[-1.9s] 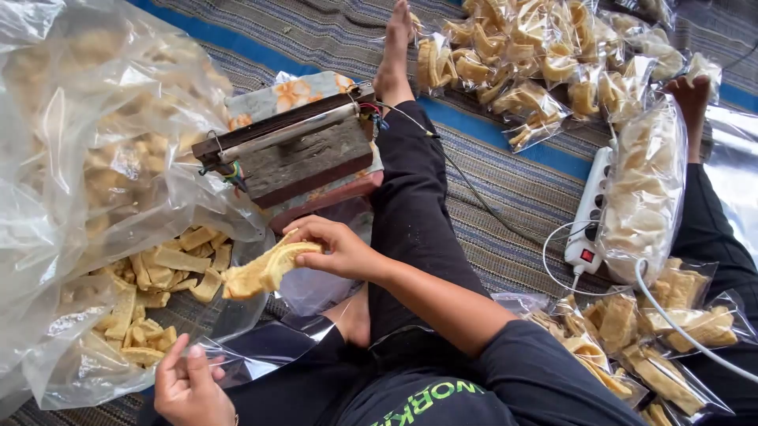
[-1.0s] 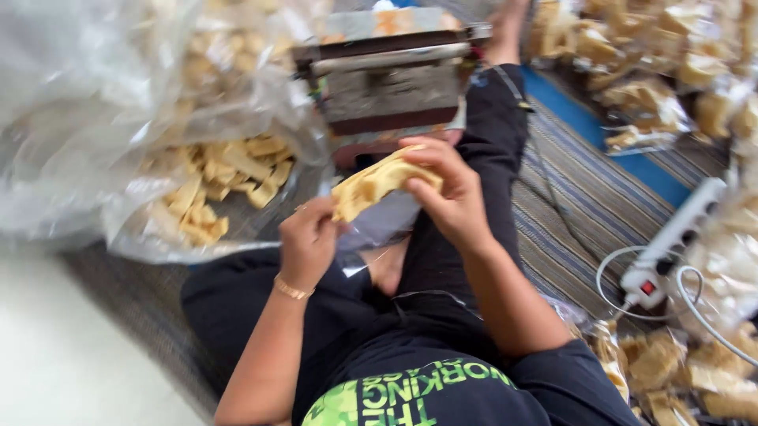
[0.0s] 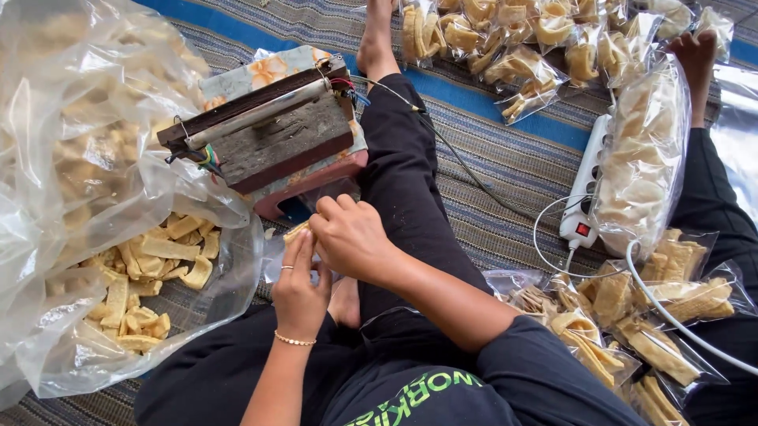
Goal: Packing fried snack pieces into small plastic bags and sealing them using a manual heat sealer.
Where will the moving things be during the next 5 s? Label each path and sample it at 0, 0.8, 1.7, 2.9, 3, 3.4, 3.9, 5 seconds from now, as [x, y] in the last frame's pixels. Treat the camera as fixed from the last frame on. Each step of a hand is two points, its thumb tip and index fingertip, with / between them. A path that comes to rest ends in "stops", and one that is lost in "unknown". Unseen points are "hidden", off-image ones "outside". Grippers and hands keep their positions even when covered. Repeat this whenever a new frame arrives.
small clear plastic bag: [288, 254] [277, 295] [206, 360] [216, 353] [216, 351] [219, 370] [179, 342] [218, 329]
long curved fried snack pieces: [297, 232] [280, 329] [214, 369] [220, 364] [220, 364] [222, 383] [195, 352] [239, 346]
short fried snack piece: hidden hidden hidden hidden hidden hidden [209, 250] [191, 316]
left hand: [317, 263]/[311, 235] [277, 322]/[226, 270] [177, 378]/[213, 326] [196, 368]/[219, 322] [195, 370]/[219, 323] [200, 384]/[225, 340] [166, 355]/[177, 320] [247, 315]/[221, 291]
right hand: [322, 237]/[325, 232] [281, 308]/[290, 304] [211, 249]/[201, 231] [216, 266]/[210, 260] [209, 257]/[207, 246] [189, 299]/[185, 288] [218, 252]/[219, 243] [191, 304]/[182, 301]

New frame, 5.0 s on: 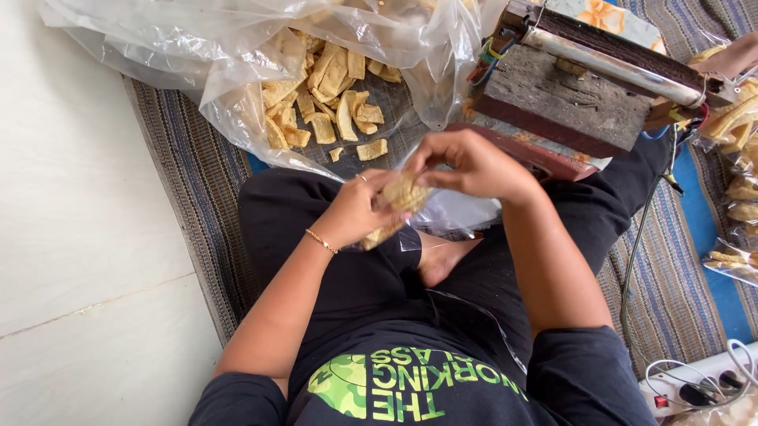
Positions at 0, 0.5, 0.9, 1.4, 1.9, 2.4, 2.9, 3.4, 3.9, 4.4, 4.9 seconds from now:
small clear plastic bag: [393, 213] [382, 239] [328, 202] [351, 219] [356, 197] [461, 212] [507, 240] [488, 273] [480, 262] [350, 255] [327, 232]
long curved fried snack pieces: [379, 233] [381, 267] [338, 221] [355, 234] [359, 215] hidden hidden hidden hidden hidden hidden
short fried snack piece: [405, 192] [380, 236] [310, 189] hidden hidden hidden hidden hidden hidden hidden hidden
small flat fried snack piece: hidden hidden [361, 113] [368, 114] [391, 109] [494, 189] [532, 224] [514, 241] [507, 238] [403, 139] hidden
left hand: [410, 219]/[402, 177] [381, 237]/[388, 231] [304, 189]/[331, 165] [359, 233]/[369, 183] [371, 218]/[356, 157] [456, 237]/[458, 189] [508, 265]/[514, 205] [520, 259]/[530, 239] [494, 269]/[494, 237] [358, 273]/[372, 245] [311, 223]/[353, 218]
right hand: [415, 183]/[411, 173] [389, 188]/[381, 198] [371, 124]/[368, 109] [373, 129]/[371, 113] [396, 127]/[393, 98] [504, 188]/[493, 170] [542, 219]/[542, 208] [517, 233]/[526, 235] [506, 254]/[506, 244] [405, 153]/[403, 136] [332, 108]/[320, 95]

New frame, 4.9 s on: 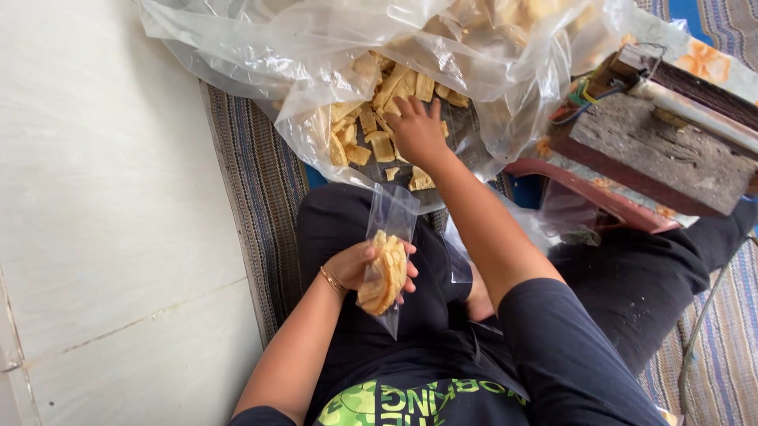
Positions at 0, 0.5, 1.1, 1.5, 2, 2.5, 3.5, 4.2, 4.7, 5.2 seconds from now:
small clear plastic bag: [386, 260] [383, 258] [386, 257] [401, 247] [502, 278] [536, 307] [559, 309] [587, 294] [608, 286] [662, 198]
thin fried snack strip: hidden [386, 125] [386, 125] [437, 143] [576, 262] [568, 306] hidden hidden hidden hidden
left hand: [372, 250]/[413, 248] [370, 248]/[410, 247] [373, 245]/[414, 245] [385, 240]/[425, 224] [508, 296]/[526, 241] [541, 286]/[549, 251] [572, 324]/[583, 253] [559, 261]/[558, 247] [581, 258]/[595, 265] [684, 146]/[682, 151]
right hand: [398, 130]/[387, 116] [447, 117]/[446, 116] [394, 148]/[389, 141] [448, 149]/[460, 141] [593, 261]/[581, 242] [631, 342]/[578, 294] [612, 291]/[585, 285] [643, 300]/[651, 301] [650, 304]/[649, 303] [747, 181]/[741, 176]

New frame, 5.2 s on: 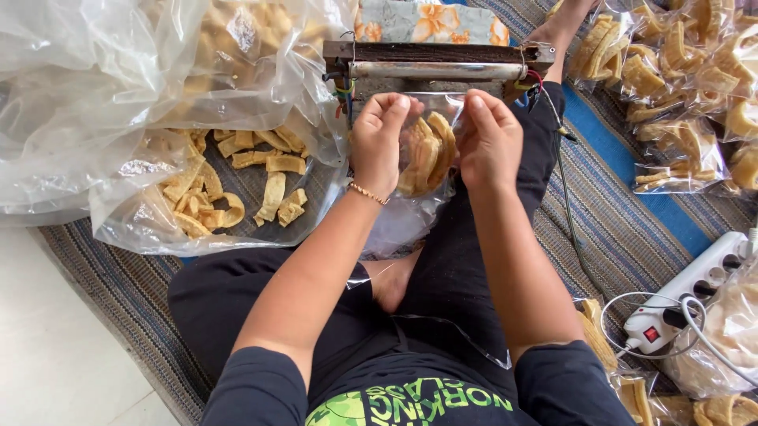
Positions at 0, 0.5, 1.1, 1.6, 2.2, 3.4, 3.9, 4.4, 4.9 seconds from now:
small clear plastic bag: [426, 144] [430, 135] [436, 211] [437, 259] hidden hidden hidden hidden hidden
small clear plastic bag: hidden hidden hidden hidden [370, 230] [338, 242] [259, 248] [274, 239] [291, 248]
wide flat fried snack pieces: hidden hidden hidden hidden hidden [267, 145] [253, 174] [277, 193] [311, 187]
left hand: [405, 101]/[406, 105] [402, 82]/[401, 85] [435, 173]/[437, 168] [445, 261]/[425, 213] [391, 248]/[380, 221] [345, 261]/[350, 262] [217, 233]/[205, 212] [251, 209]/[254, 199] [255, 215]/[248, 200]
right hand: [475, 102]/[472, 100] [473, 83]/[469, 89] [455, 174]/[452, 160] [449, 289]/[445, 253] unknown

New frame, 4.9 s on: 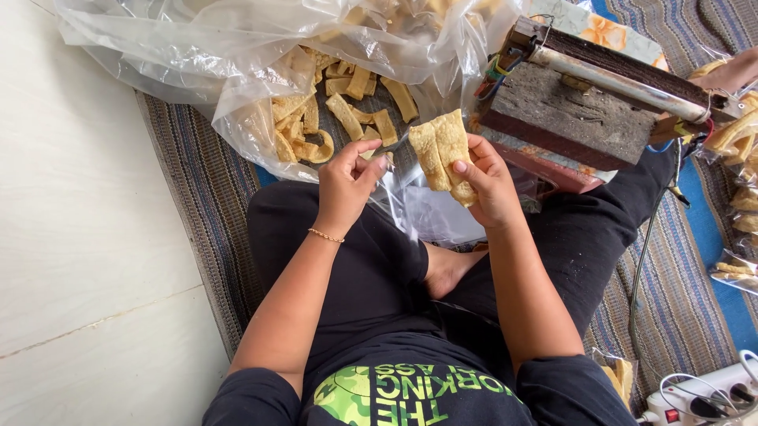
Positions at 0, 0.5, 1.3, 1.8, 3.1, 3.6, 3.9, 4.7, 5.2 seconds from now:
small clear plastic bag: [400, 204] [436, 213] [476, 254] [474, 246] [499, 253] [498, 243] [499, 248] [487, 255] [477, 256]
wide flat fried snack pieces: [443, 154] [485, 188] [502, 218] [500, 223] [551, 243] [512, 222] [506, 241] [500, 238] [477, 256]
left hand: [381, 161]/[380, 144] [421, 194]/[419, 148] [495, 230]/[479, 226] [488, 208]/[476, 222] [505, 238]/[526, 206] [488, 228]/[515, 191] [499, 228]/[527, 194] [480, 260]/[494, 219] [489, 234]/[500, 206]
right hand: [454, 161]/[453, 139] [497, 197]/[496, 175] [509, 232]/[521, 202] [509, 238]/[518, 207] [540, 246]/[575, 232] [512, 252]/[533, 222] [522, 244]/[517, 239] [543, 231]/[556, 223] [524, 229]/[531, 233]

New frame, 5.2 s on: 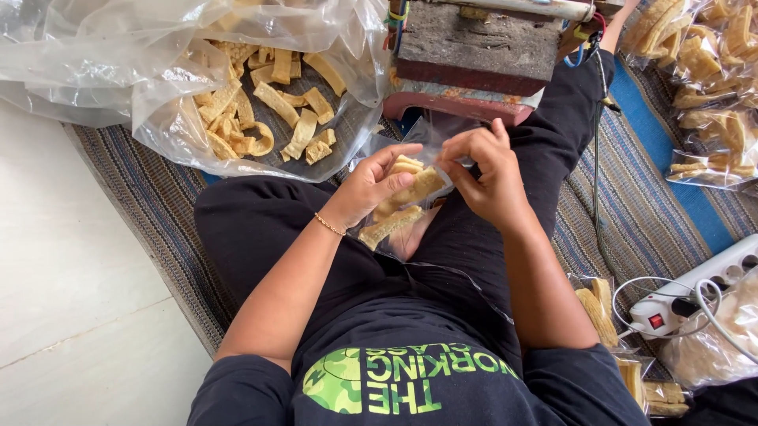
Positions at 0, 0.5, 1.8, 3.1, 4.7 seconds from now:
small clear plastic bag: [403, 199] [410, 173] [443, 164] [478, 80] [518, 231]
wide flat fried snack pieces: [403, 199] [403, 185] [440, 164] [476, 83] [526, 233]
left hand: [410, 176]/[418, 147] [407, 167]/[404, 124] [413, 138]/[420, 137] [459, 13]/[460, 18] [558, 291]/[566, 195]
right hand: [438, 161]/[444, 163] [452, 143]/[448, 136] [484, 152]/[482, 149] [536, 25]/[532, 31] [539, 242]/[507, 221]

